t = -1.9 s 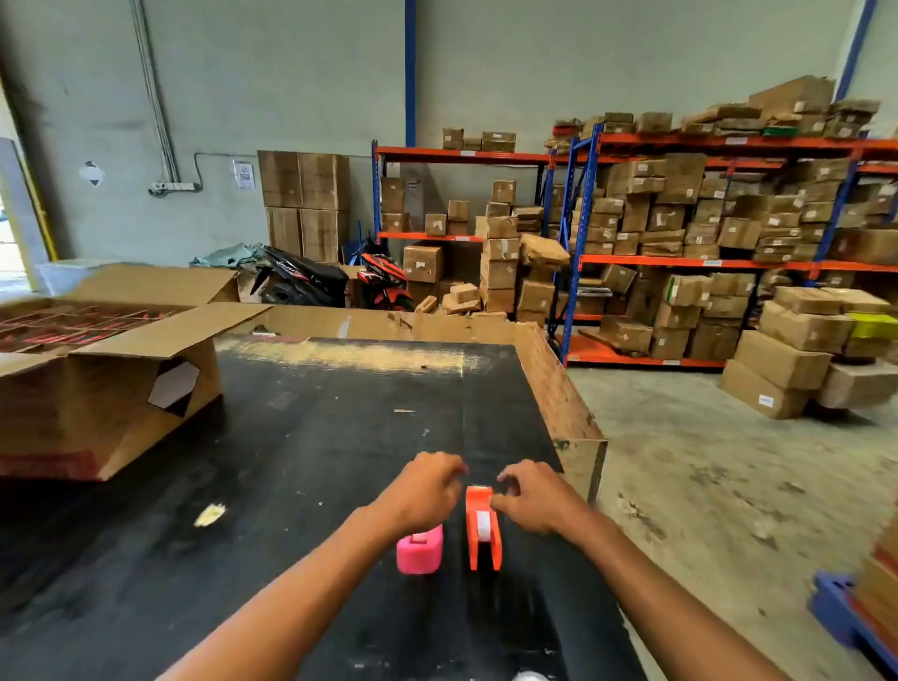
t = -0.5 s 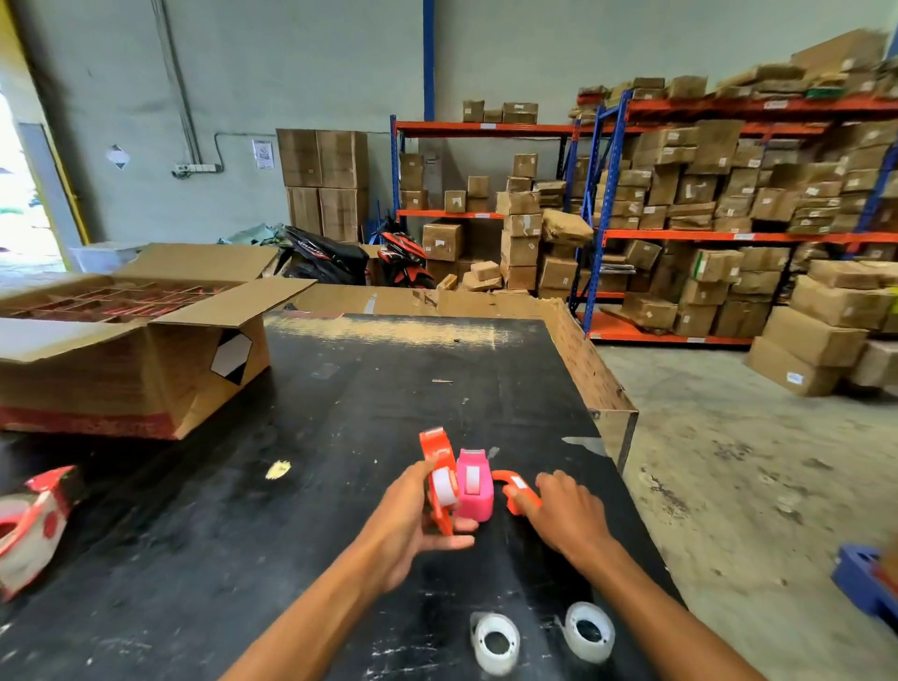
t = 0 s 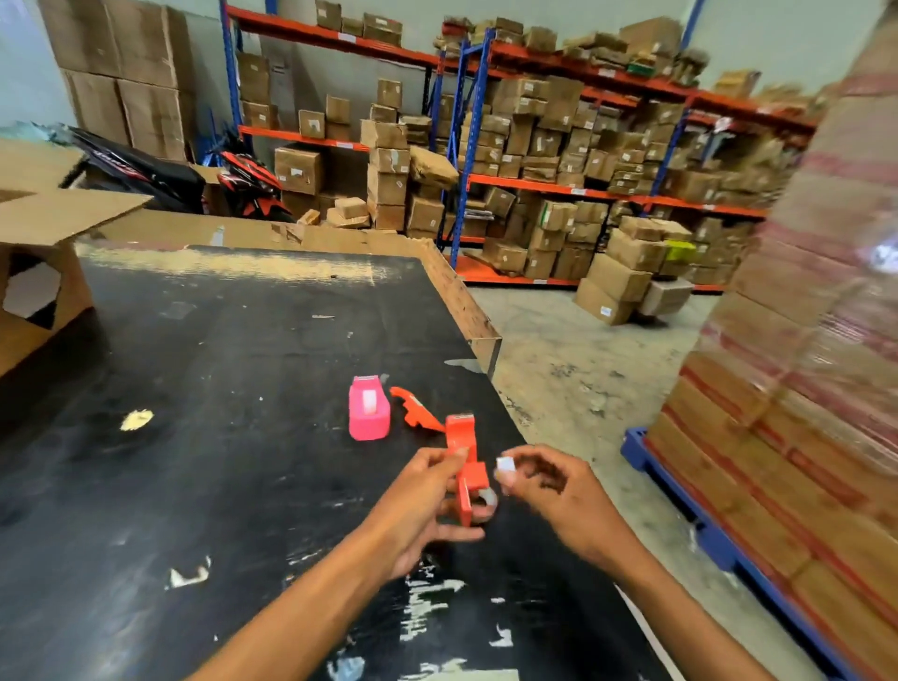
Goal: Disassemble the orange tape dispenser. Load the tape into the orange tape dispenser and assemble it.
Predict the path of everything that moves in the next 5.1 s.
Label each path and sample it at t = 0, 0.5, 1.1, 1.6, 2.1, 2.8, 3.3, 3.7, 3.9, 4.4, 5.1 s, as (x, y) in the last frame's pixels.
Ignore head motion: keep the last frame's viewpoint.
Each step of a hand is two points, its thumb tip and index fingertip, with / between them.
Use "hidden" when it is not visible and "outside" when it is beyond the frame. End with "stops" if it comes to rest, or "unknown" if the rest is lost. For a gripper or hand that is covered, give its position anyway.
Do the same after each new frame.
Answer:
orange tape dispenser body: (464, 466) (393, 487) (325, 509) (376, 444) (345, 398) (429, 399) (438, 391) (448, 385) (449, 381) (450, 375) (450, 388)
orange dispenser side cover: (415, 410) (415, 410) (415, 410) (415, 410) (408, 401) (443, 397) (439, 401) (440, 398) (439, 395) (439, 394) (435, 409)
small clear tape roll: (477, 501) (475, 498) (367, 513) (392, 453) (352, 414) (418, 416) (418, 411) (424, 408) (422, 403) (428, 407) (423, 422)
white empty tape core: (505, 468) (532, 543) stops
left hand: (467, 449)/(470, 460) (401, 467)/(396, 470) (342, 499)/(344, 489) (377, 436)/(390, 440) (341, 399)/(349, 408) (411, 401)/(423, 409) (407, 398)/(417, 387) (414, 394)/(422, 380) (412, 388)/(420, 374) (416, 388)/(421, 360) (411, 400)/(422, 371)
right hand: (496, 482)/(496, 468) (461, 509)/(470, 467) (354, 492)/(342, 487) (393, 420)/(387, 449) (404, 414)/(405, 415) (438, 408)/(432, 381) (435, 404)/(419, 391) (440, 402)/(422, 391) (444, 391)/(426, 373) (424, 395)/(420, 384) (418, 350)/(420, 356)

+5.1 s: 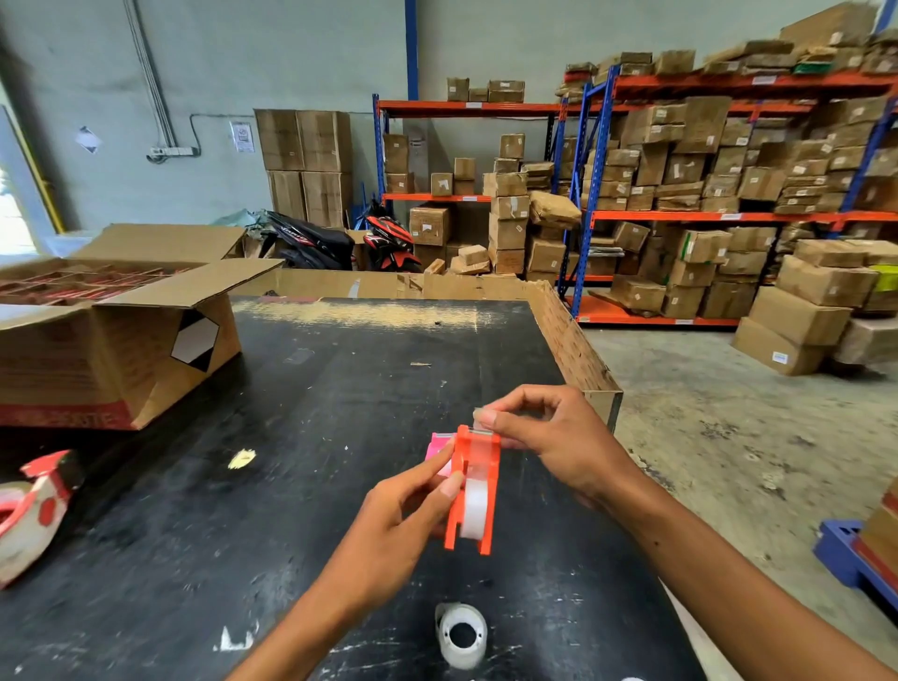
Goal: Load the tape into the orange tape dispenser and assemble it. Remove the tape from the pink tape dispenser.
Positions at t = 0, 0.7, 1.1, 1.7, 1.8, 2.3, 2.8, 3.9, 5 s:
orange tape dispenser body: (471, 487) (498, 475) (526, 479) (499, 467) (499, 469) (486, 472) (491, 479) stops
orange dispenser side cover: (491, 494) (513, 479) (543, 492) (516, 486) (515, 484) (512, 497) hidden (515, 484) (515, 484)
small clear tape roll: (474, 508) (495, 493) (527, 484) (502, 470) (504, 472) hidden hidden (503, 471) (503, 471)
white empty tape core: (444, 462) (444, 462) (444, 462) (444, 462) (444, 462) (444, 462) (447, 465) (482, 546) (529, 677)
small clear plastic spindle: hidden hidden hidden hidden hidden hidden hidden (459, 539) (419, 650)
left hand: (460, 479)/(479, 442) (502, 459)/(496, 432) (505, 471)/(529, 483) (485, 468)/(509, 472) (474, 461)/(502, 458) (455, 474)/(443, 470) (451, 489)/(443, 463) (466, 534)/(480, 570) (419, 638)/(433, 636)
right hand: (477, 416)/(481, 422) (517, 418)/(503, 437) (533, 464)/(515, 466) (512, 456)/(496, 467) (515, 457)/(502, 470) (485, 435)/(479, 423) (450, 472)/(453, 457) (457, 560)/(464, 494) outside/(502, 658)

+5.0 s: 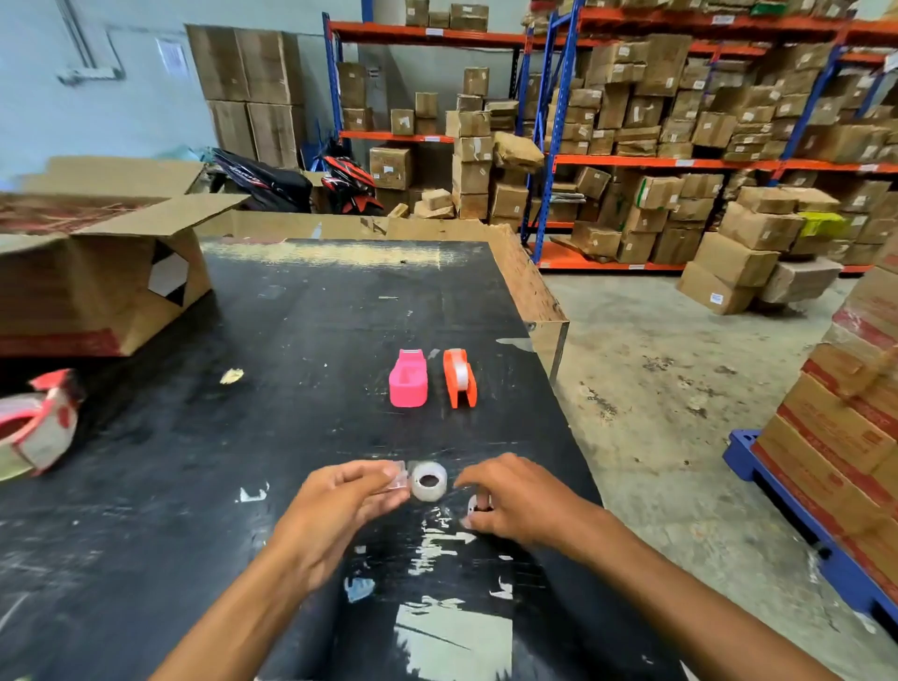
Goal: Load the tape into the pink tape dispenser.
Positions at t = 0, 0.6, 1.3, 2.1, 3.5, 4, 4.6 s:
small clear tape roll: (428, 480) (376, 454) (378, 408) (410, 346) (409, 372) stops
small clear plastic spindle: (396, 477) (352, 456) (367, 409) hidden hidden hidden hidden
left hand: (395, 469)/(406, 469) (350, 455)/(357, 446) (370, 406)/(393, 407) (380, 363)/(406, 348) (394, 379)/(399, 358) (396, 379)/(404, 359) (399, 376)/(408, 360)
right hand: (463, 516)/(457, 489) (376, 465)/(381, 417) (376, 420)/(373, 392) (405, 347)/(398, 338) (405, 351)/(398, 341) (410, 344)/(409, 345) (411, 354)/(405, 357)

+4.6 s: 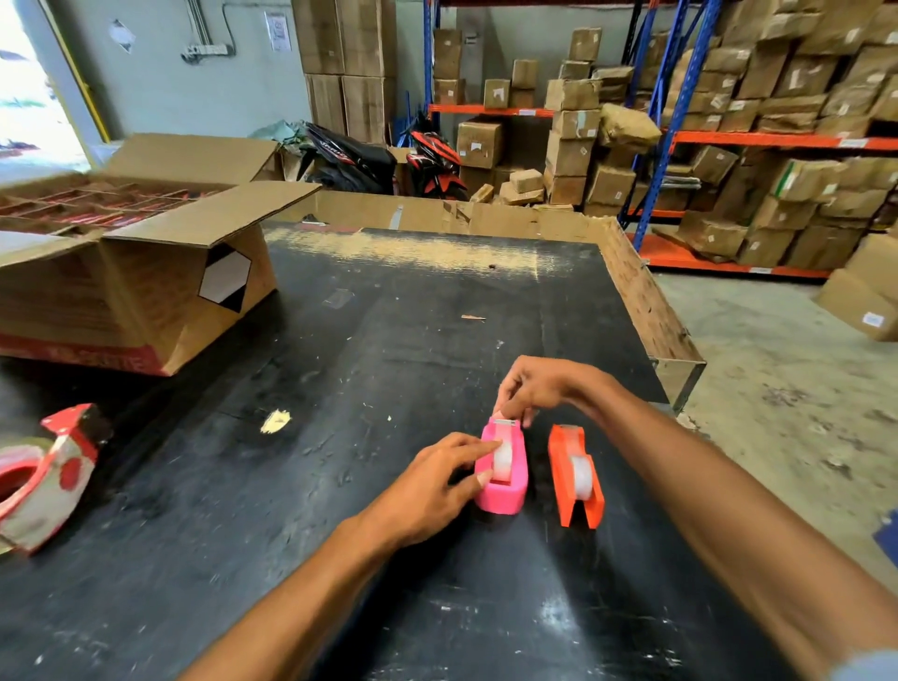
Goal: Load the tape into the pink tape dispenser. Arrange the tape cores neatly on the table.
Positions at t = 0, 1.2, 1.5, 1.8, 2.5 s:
white empty tape core: outside outside outside outside (420, 483)
white empty tape core: outside outside outside outside (370, 478)
left hand: (490, 468)/(502, 440) (572, 659)/(571, 576) outside outside (375, 491)/(372, 455)
right hand: (503, 417)/(496, 422) (662, 644)/(664, 628) outside outside (413, 490)/(420, 462)

